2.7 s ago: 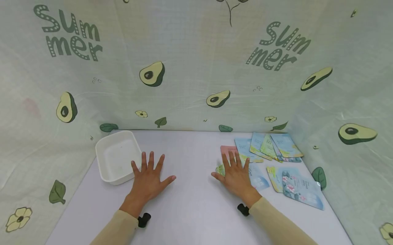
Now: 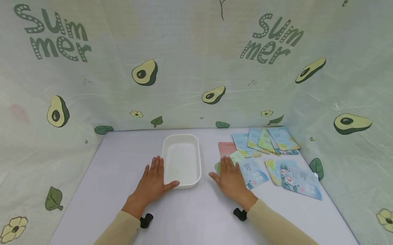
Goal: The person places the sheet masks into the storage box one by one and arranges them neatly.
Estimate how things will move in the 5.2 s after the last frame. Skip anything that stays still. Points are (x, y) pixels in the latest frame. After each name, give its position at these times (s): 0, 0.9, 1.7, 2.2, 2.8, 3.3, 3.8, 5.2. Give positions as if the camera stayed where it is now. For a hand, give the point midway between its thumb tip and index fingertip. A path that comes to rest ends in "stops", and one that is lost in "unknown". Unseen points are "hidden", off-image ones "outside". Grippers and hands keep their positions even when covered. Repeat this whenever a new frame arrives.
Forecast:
blue floral sheet mask packet: (251, 175) (227, 169) (226, 167) (223, 161) (222, 151) (196, 145) (179, 157) (181, 161)
right hand: (218, 167) (229, 169) (235, 163) (231, 155) (229, 142) (203, 136) (184, 147) (193, 144)

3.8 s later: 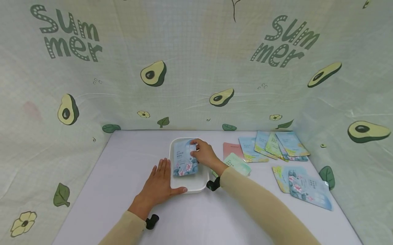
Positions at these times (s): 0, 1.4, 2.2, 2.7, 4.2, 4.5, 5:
blue floral sheet mask packet: (185, 159) (185, 163) (188, 168) stops
green sheet mask packet: (235, 167) (235, 167) (230, 170) (225, 172) (227, 162) (226, 159) (227, 152)
right hand: (191, 149) (199, 146) (234, 172) (226, 173) (233, 161) (233, 158) (232, 150)

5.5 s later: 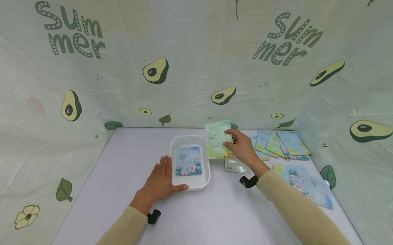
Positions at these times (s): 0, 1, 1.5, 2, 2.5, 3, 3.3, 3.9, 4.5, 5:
green sheet mask packet: (219, 140) (187, 154) (185, 159) (185, 159) (185, 158) (186, 159) stops
pink and silver sheet mask packet: (236, 164) (236, 164) (236, 164) (236, 164) (236, 164) (236, 164) (236, 164) (236, 164) (237, 153) (233, 154)
right hand: (225, 139) (191, 152) (187, 156) (190, 156) (190, 155) (194, 151) (196, 148) (223, 147) (239, 162) (227, 171)

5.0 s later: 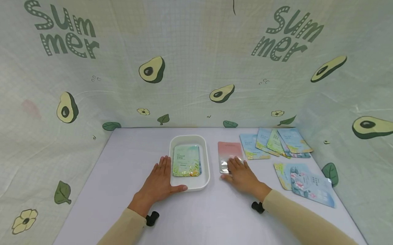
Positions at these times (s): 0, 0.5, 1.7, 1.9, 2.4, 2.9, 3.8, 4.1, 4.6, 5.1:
pink and silver sheet mask packet: (231, 157) (221, 163) (224, 163) (224, 164) (223, 160) (222, 156) (224, 146) (218, 141) (190, 152) (185, 158)
right hand: (227, 170) (222, 166) (224, 158) (224, 160) (226, 148) (228, 147) (232, 136) (225, 131) (196, 143) (190, 148)

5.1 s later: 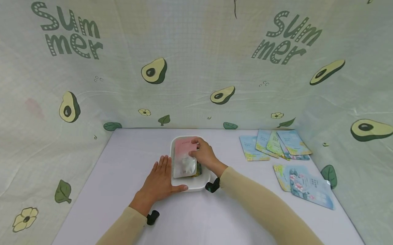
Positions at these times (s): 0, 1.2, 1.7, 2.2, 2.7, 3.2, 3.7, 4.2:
blue and yellow sheet mask packet: (253, 148) (253, 148) (253, 148) (253, 147) (239, 149) (228, 157) stops
right hand: (190, 148) (204, 144) (243, 153) (251, 160) (233, 166) (228, 165) (229, 154) (231, 155)

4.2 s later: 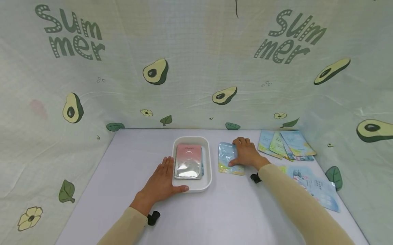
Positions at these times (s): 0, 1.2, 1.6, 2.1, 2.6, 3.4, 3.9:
blue and yellow sheet mask packet: (231, 159) (232, 158) (229, 156) (228, 154) (225, 147) (201, 145) (189, 154)
right hand: (233, 155) (237, 149) (235, 150) (235, 147) (232, 140) (208, 138) (195, 145)

